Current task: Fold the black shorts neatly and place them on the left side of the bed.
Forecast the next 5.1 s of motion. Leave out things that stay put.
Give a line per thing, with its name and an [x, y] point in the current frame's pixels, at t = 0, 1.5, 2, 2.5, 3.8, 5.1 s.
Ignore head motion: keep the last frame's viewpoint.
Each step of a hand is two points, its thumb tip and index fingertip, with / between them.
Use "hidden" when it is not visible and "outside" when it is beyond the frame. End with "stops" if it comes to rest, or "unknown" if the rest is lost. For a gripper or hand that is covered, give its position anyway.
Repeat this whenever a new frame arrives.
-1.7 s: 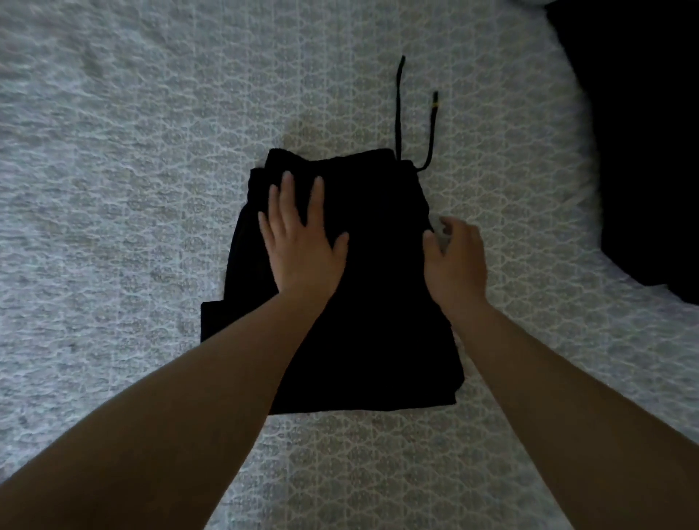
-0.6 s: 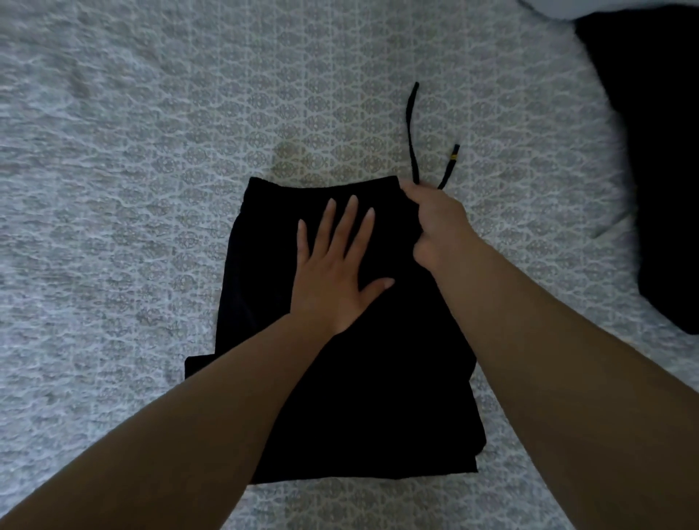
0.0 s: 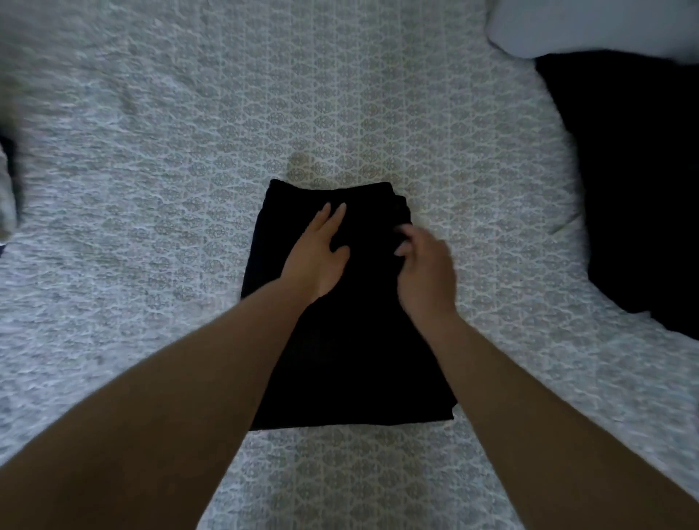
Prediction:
black shorts: [344, 311] [346, 302] [345, 318] [351, 384] [359, 377] [144, 182]
left hand: [344, 244]/[337, 201] [269, 395]/[300, 348] [248, 395]/[271, 377] [261, 345]/[250, 332] [289, 350]/[254, 358] outside
right hand: [405, 249]/[391, 227] [429, 424]/[417, 375] [434, 394]/[420, 383] [433, 348]/[435, 347] [446, 358]/[459, 369] [152, 152]/[188, 171]

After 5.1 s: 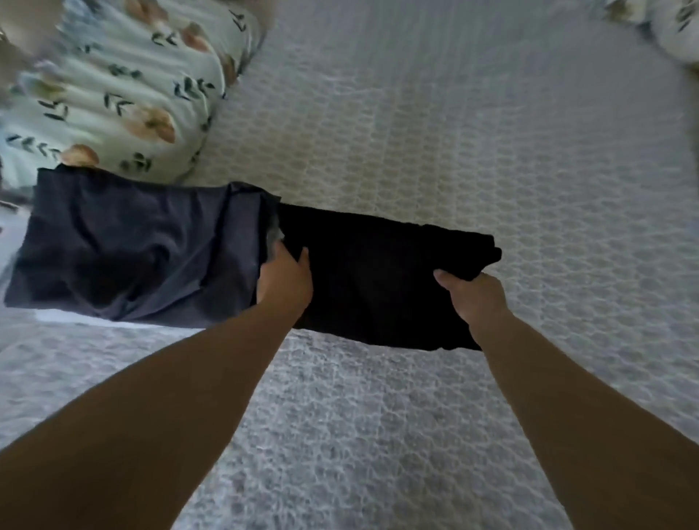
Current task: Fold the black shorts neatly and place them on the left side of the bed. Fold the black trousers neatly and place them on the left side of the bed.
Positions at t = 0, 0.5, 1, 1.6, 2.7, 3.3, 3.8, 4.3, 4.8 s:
black shorts: [382, 280] [370, 272] [368, 274] [365, 262] [336, 251] stops
left hand: [301, 247]/[277, 239] [341, 269]/[336, 239] [347, 290]/[328, 254] [328, 312]/[343, 268] [429, 383]/[440, 322] outside outside outside outside
right hand: [433, 268]/[444, 283] [393, 271]/[416, 230] [397, 302]/[411, 261] [426, 293]/[432, 289] [479, 356]/[498, 307] outside outside outside outside

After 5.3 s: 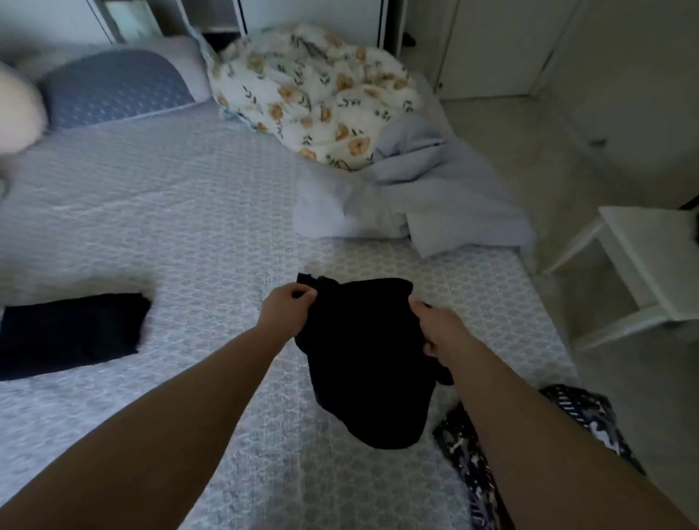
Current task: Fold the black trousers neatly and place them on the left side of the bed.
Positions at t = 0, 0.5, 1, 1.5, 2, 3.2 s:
black trousers with white drawstring: [369, 355] [279, 326] [207, 338] [161, 348] [147, 339] [160, 278]
left hand: [314, 289]/[316, 293] [120, 228]/[103, 203] [30, 140]/outside outside outside outside
right hand: [404, 295]/[406, 319] [317, 207]/[309, 213] [43, 66]/[13, 76] outside/[30, 9] outside [284, 10]/[281, 31]

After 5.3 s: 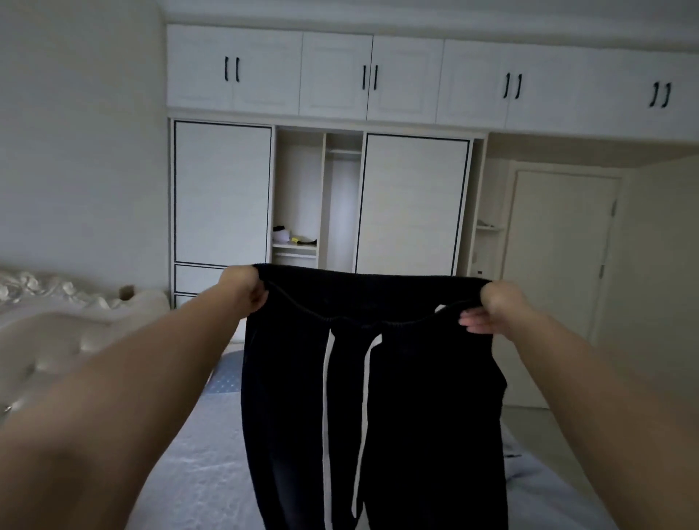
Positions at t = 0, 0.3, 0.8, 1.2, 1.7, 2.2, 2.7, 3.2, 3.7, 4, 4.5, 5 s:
black trousers with white drawstring: [374, 415] [380, 368] [355, 387] [356, 398] [372, 379] [387, 392] [393, 416] [410, 431] [360, 425] [357, 422] [339, 428] [336, 415]
left hand: [252, 280]/[258, 270] [243, 236]/[253, 235] [223, 276]/[235, 277] [246, 295]/[245, 281] [280, 242]/[281, 232] [379, 272]/[387, 266] [402, 275]/[404, 273] [413, 298]/[404, 300] [341, 275]/[336, 284] [332, 269]/[327, 280] [309, 261]/[308, 268] [311, 257]/[308, 261]
right hand: [482, 296]/[467, 314] [495, 244]/[478, 259] [449, 291]/[449, 281] [447, 281]/[452, 281] [464, 235]/[458, 231] [409, 275]/[395, 264] [414, 280]/[389, 259] [411, 288]/[403, 303] [420, 325]/[414, 326] [415, 324]/[412, 311] [391, 320]/[393, 314] [407, 296]/[422, 298]

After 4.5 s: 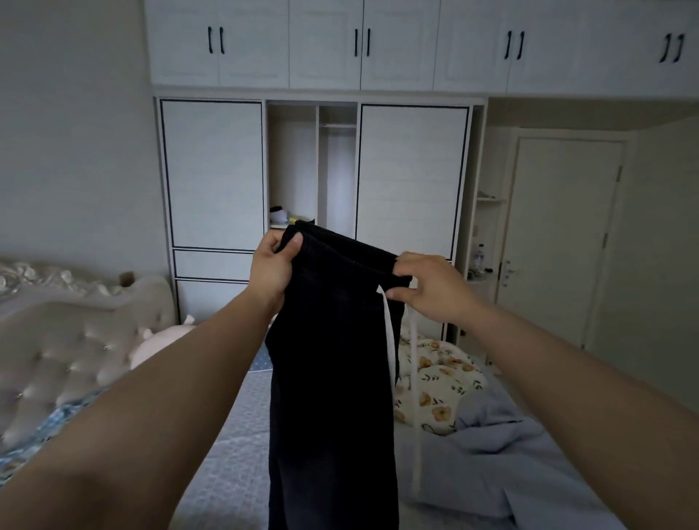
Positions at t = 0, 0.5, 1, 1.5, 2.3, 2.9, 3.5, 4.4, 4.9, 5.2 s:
black trousers with white drawstring: [333, 399] [327, 385] [297, 212] outside [339, 351] outside outside outside outside outside
left hand: [299, 234]/[298, 240] [299, 228]/[296, 232] outside outside [264, 134]/[259, 158] [256, 513]/[249, 517] [329, 481]/[318, 447] outside outside outside
right hand: [385, 291]/[388, 285] [402, 265]/[416, 266] outside/[371, 21] outside [404, 145]/[430, 161] outside [345, 484]/[357, 454] outside outside outside

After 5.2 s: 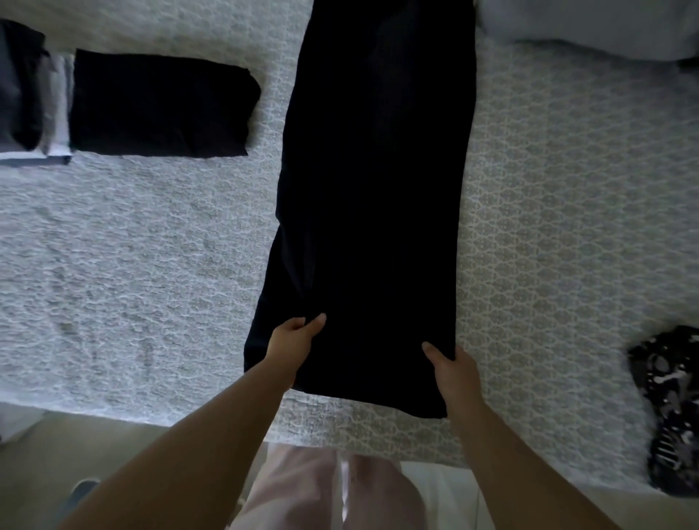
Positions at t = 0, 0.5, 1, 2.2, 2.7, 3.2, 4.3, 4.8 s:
black trousers with white drawstring: [374, 175] [367, 172] [365, 172] [364, 182] [321, 91] [342, 165] [347, 185] [348, 191]
left hand: [325, 316]/[320, 326] [301, 321]/[294, 324] [285, 316]/[283, 323] [289, 346]/[278, 340] [234, 41]/[254, 66] [259, 306]/[261, 316] [264, 342]/[264, 343] [267, 340]/[268, 336]
right hand: [424, 343]/[426, 336] [415, 350]/[424, 358] [406, 412]/[399, 396] [415, 385]/[408, 383] [456, 69]/[450, 62] [374, 330]/[378, 334] [364, 368]/[370, 379] [366, 391]/[365, 394]

